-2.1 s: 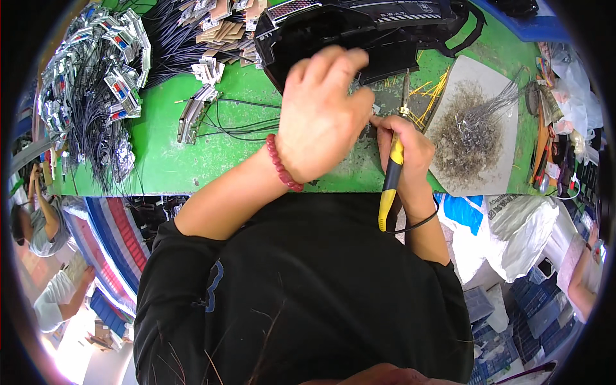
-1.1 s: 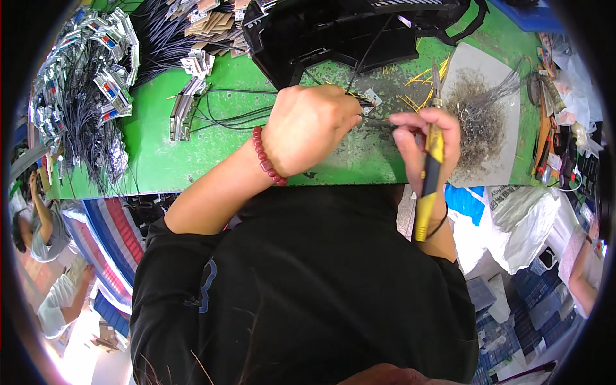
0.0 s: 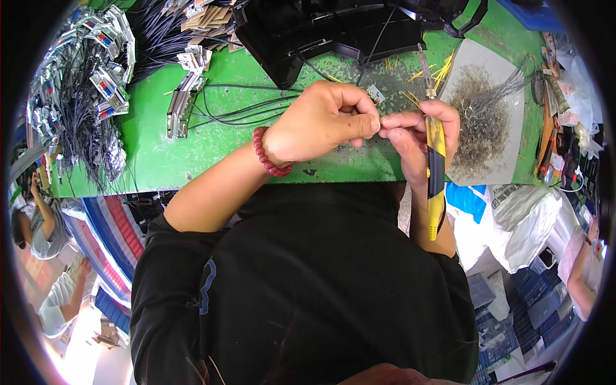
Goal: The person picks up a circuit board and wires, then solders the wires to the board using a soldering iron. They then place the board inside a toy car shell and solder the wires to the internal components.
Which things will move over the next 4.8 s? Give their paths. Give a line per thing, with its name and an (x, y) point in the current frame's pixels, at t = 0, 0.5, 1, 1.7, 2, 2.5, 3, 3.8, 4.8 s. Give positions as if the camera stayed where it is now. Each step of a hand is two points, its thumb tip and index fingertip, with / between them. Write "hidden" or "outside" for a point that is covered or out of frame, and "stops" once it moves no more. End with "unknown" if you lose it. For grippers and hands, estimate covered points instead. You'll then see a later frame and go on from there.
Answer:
yellow and black soldering iron: (435, 144) (432, 148) (440, 156) (499, 191) (496, 188) (497, 184) (499, 190) (430, 168) (428, 168)
thin black wire: (372, 50) (377, 53) (393, 58) (385, 51) (383, 50) (385, 50) (390, 48) (394, 49) hidden
left hand: (380, 126)/(376, 125) (378, 133)/(374, 132) (362, 108)/(359, 105) (357, 103)/(355, 102) (354, 104)/(353, 98) (357, 104)/(355, 103) (361, 101)/(359, 98) (362, 99)/(360, 97) unknown
right hand: (390, 133)/(421, 100) (386, 132)/(421, 109) (421, 127)/(427, 108) (495, 174)/(499, 170) (491, 170)/(495, 166) (490, 163)/(495, 161) (498, 175)/(503, 173) (409, 152)/(424, 148) (405, 151)/(420, 147)

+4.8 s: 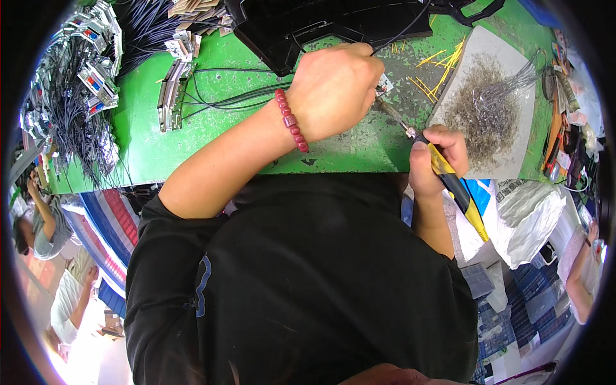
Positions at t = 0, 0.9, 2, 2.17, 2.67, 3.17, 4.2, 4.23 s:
yellow and black soldering iron: (435, 160) (406, 116) (416, 131) (420, 136) (420, 139) (423, 138) (435, 151) (439, 151)
black toy car shell: (342, 19) (342, 19) (342, 19) (342, 19) (342, 19) (342, 19) outside outside
right hand: (411, 141)/(427, 137) (387, 102)/(386, 88) (382, 103)/(407, 102) (384, 108)/(409, 105) (386, 112)/(413, 106) (383, 113)/(411, 107) (395, 112)/(428, 103) (401, 114)/(432, 105)

